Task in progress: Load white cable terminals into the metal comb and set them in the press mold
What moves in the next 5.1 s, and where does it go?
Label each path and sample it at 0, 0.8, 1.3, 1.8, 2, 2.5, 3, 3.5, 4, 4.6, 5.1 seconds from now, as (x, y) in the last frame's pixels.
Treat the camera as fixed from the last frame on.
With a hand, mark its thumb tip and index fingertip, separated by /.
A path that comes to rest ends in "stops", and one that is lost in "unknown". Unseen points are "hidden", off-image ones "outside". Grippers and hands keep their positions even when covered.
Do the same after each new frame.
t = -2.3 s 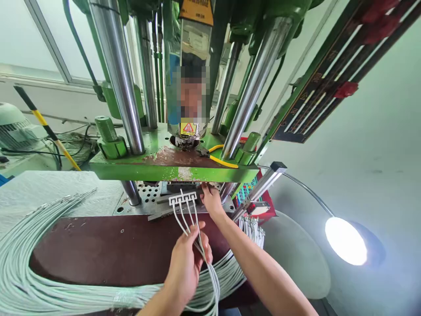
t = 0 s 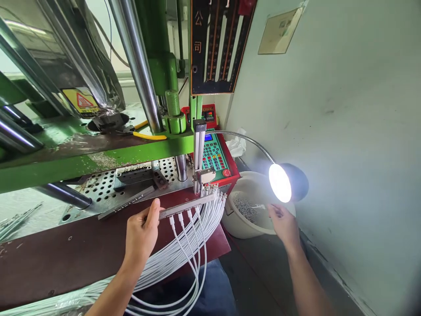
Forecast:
grey metal comb bar: (186, 206) (200, 213) (198, 223) (199, 224) (199, 223) (195, 226) (196, 224) (194, 222) (191, 227) stops
four white cables with molded plugs: (195, 253) (205, 269) (200, 279) (200, 282) (199, 283) (201, 285) (200, 284) (198, 283) (196, 287) stops
left hand: (160, 200)/(163, 214) (186, 229)/(190, 239) (192, 244)/(191, 259) (189, 238)/(195, 257) (195, 245)/(192, 263) (200, 247)/(195, 263) (200, 251)/(194, 268) (187, 245)/(199, 252) (205, 261)/(201, 269) (207, 260)/(199, 269) (199, 250)/(204, 268)
right hand: (267, 206)/(267, 207) (208, 217)/(213, 220) (207, 227)/(212, 231) (208, 229)/(215, 233) (208, 228)/(215, 233) (203, 232)/(211, 233) (203, 231)/(212, 234) (201, 229)/(211, 232) (198, 229)/(209, 239) (197, 230)/(210, 240) (198, 227)/(212, 241)

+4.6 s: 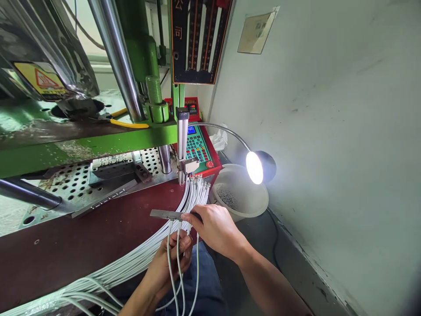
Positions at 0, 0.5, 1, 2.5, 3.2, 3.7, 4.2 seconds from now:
four white cables with molded plugs: (183, 267) (182, 265) (181, 258) (178, 261) (181, 265) (182, 268) (180, 272)
left hand: (192, 240)/(185, 251) (185, 232)/(190, 248) (200, 264)/(193, 251) (187, 252)/(195, 248) (167, 236)/(170, 242) (179, 237)/(175, 260) (171, 243)/(170, 268)

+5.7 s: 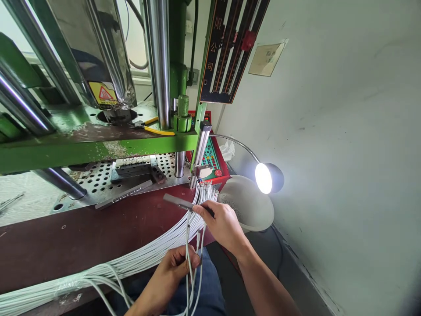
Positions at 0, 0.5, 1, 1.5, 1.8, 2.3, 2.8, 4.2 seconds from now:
grey metal comb bar: (187, 205) (183, 213) (208, 250) (177, 165) (190, 147) (200, 149) (214, 162) (239, 165)
four white cables with molded plugs: (193, 268) (195, 276) (142, 206) (192, 236) (190, 249) (166, 258) (11, 272) (149, 214)
left hand: (198, 251)/(192, 266) (209, 264)/(210, 281) (116, 186)/(125, 190) (187, 194)/(213, 223) (191, 234)/(215, 228) (175, 281)/(179, 237) outside (112, 262)/(111, 269)
right hand: (194, 208)/(200, 218) (194, 214)/(197, 217) (214, 242)/(212, 245) (194, 171)/(196, 183) (198, 151)/(202, 165) (207, 152)/(210, 166) (221, 168)/(225, 175) (250, 178)/(249, 183)

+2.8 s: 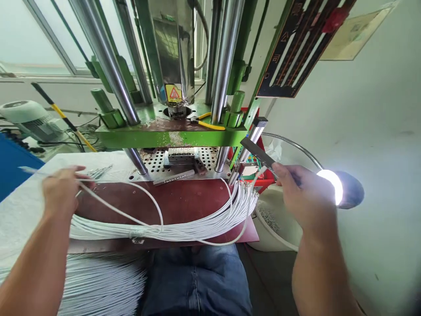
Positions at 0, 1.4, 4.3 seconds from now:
grey metal comb bar: (266, 159) (298, 166) (159, 208)
four white cables with molded plugs: (122, 206) (197, 195) (216, 199)
left hand: (91, 163)/(89, 177) (166, 224)/(165, 230) (219, 211)/(212, 216)
right hand: (276, 165)/(276, 175) (312, 181)/(308, 188) unknown

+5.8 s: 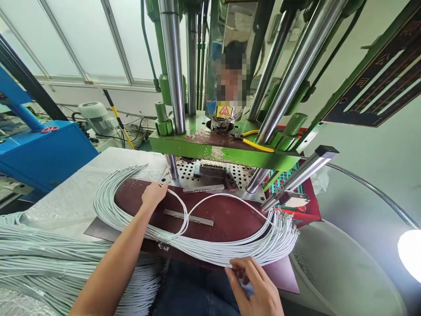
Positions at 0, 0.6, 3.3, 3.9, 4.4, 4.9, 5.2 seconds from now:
grey metal comb bar: (189, 218) (189, 218) (189, 218) (200, 214) (209, 212) (215, 209) (215, 209)
four white cables with molded plugs: (183, 205) (183, 202) (168, 200) (173, 181) (159, 183) (174, 183) (175, 190)
left hand: (166, 186)/(162, 192) (179, 235)/(179, 238) (146, 171)/(139, 173) (189, 220)/(193, 216) (180, 218)/(183, 214) (179, 207)/(179, 210) (176, 211)/(179, 215)
right hand: (226, 269)/(226, 262) (191, 220)/(191, 223) unknown

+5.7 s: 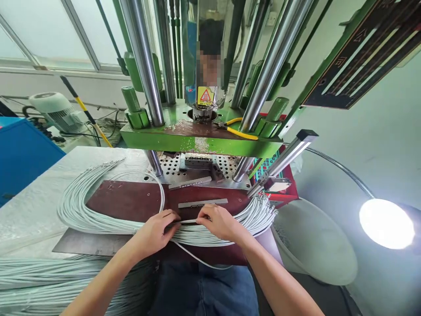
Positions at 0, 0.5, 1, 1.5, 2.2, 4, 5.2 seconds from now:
small bunch of white cables with bare terminals: (189, 221) (186, 224) (182, 219) (180, 221) (178, 221) (221, 266) (238, 282)
left hand: (178, 225)/(182, 225) (176, 227)/(175, 231) (174, 220)/(171, 224) (174, 227)/(167, 234) (173, 228)/(173, 232) (262, 293)/(264, 307) (245, 248)/(244, 254)
right hand: (197, 219)/(199, 223) (195, 223)/(197, 224) (188, 232)/(192, 232) (188, 222)/(191, 223) (177, 226)/(180, 225) (226, 265)/(231, 263) (221, 227)/(215, 229)

